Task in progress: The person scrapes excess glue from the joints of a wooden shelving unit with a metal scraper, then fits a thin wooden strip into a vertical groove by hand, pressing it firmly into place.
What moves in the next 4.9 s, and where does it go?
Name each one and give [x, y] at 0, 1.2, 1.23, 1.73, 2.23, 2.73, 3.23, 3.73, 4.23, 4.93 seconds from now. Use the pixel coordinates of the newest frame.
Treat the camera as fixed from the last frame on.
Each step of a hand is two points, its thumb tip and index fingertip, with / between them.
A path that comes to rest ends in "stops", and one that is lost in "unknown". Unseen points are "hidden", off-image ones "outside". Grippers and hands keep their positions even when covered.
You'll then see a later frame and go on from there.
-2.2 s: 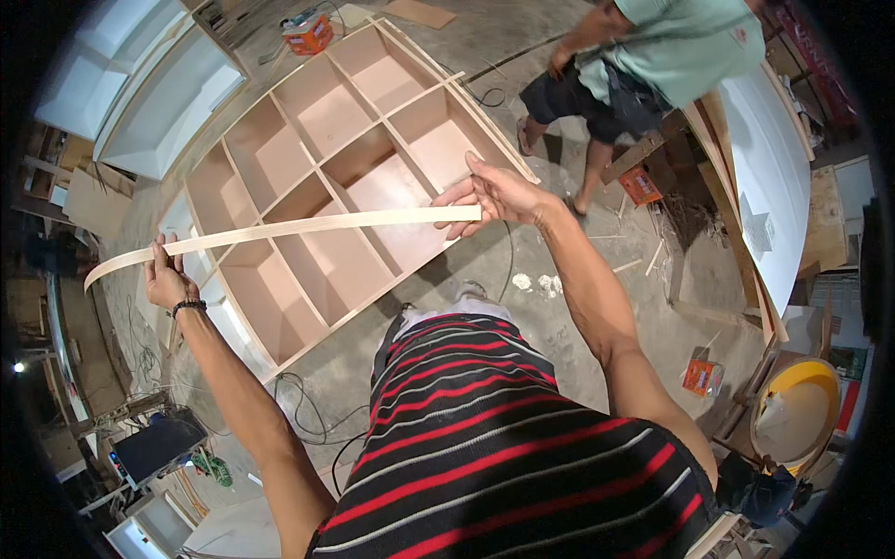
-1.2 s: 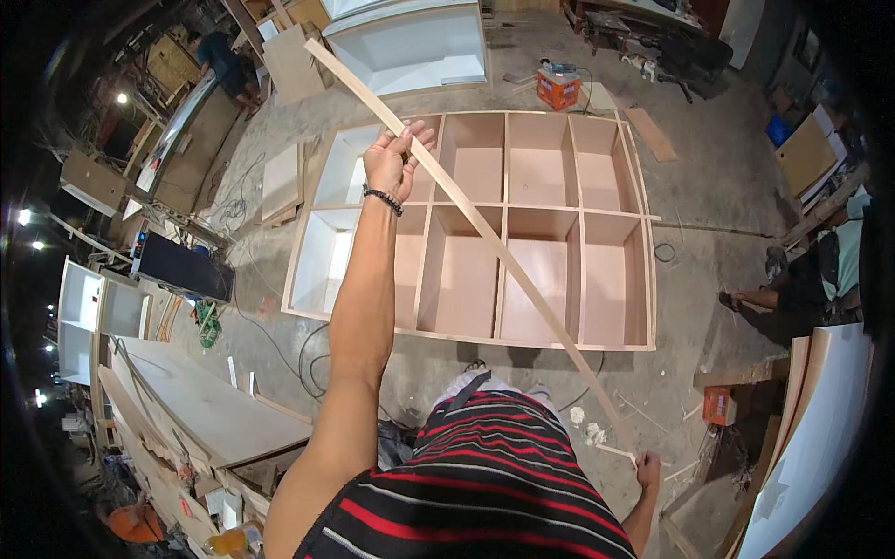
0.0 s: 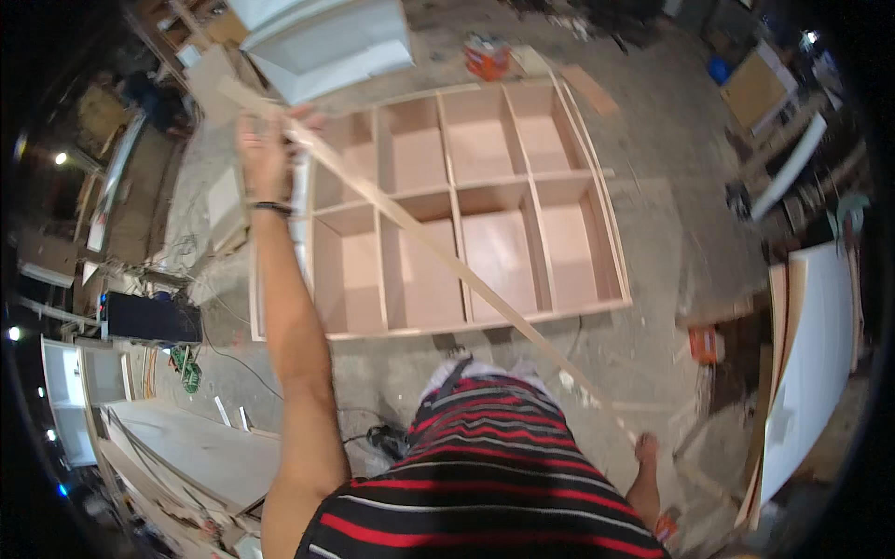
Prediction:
thin flexible wood-coloured edging strip: [434, 249] [437, 130] [438, 134] [385, 153] [389, 155] [410, 146] [447, 157] stops
left hand: [279, 107]/[273, 101] [414, 134]/[391, 113] [420, 137]/[397, 116] [435, 183]/[431, 174] [446, 184]/[447, 183] stops
right hand: [634, 442]/[637, 439] [515, 238]/[512, 236] [511, 236]/[509, 234] [465, 174]/[464, 175] [451, 172]/[453, 170] stops

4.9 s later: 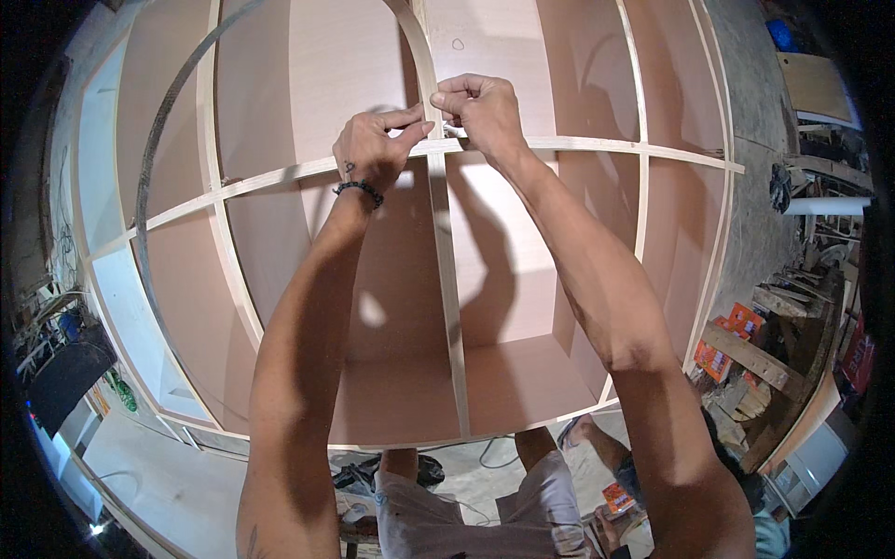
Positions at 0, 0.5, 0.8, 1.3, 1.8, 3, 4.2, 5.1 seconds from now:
thin flexible wood-coloured edging strip: [414, 31] [396, 13] [383, 4] [356, 3] [345, 12] [309, 33] [342, 6] [426, 97]
left hand: [432, 127]/[418, 111] [432, 127]/[418, 111] [430, 126]/[418, 112] [430, 127]/[416, 111] [433, 125]/[421, 117] [433, 126]/[420, 116] [419, 118]/[417, 89] [432, 38]/[406, 55]
right hand: [437, 98]/[440, 94] [436, 99]/[439, 93] [436, 99]/[441, 94] [438, 101]/[443, 96] [439, 100]/[443, 97] [441, 109]/[443, 109] stops

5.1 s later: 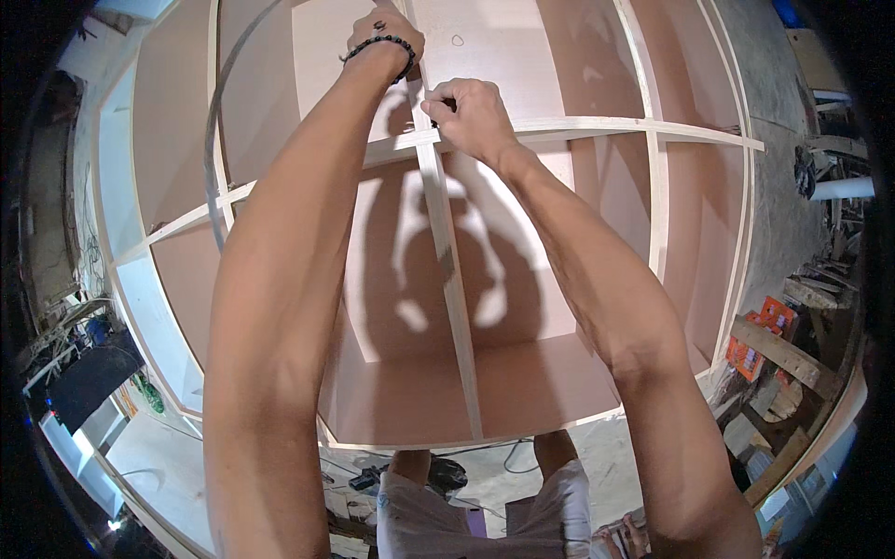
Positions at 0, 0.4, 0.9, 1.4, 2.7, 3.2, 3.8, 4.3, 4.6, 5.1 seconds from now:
thin flexible wood-coloured edging strip: [418, 92] [427, 92] [413, 84] [409, 29] [412, 14] [412, 18] [408, 20] [407, 10] outside outside
left hand: [419, 34]/[396, 53] [417, 39]/[396, 48] [423, 39]/[388, 42] [417, 49]/[385, 67] [394, 82]/[389, 118] stops
right hand: [427, 105]/[431, 103] [435, 106]/[435, 104] [427, 107]/[429, 103] [427, 103]/[431, 104] [440, 111]/[450, 117] [438, 110]/[448, 116] [434, 109]/[442, 116] [418, 80]/[443, 70] [406, 40]/[434, 28] [416, 14]/[431, 16]

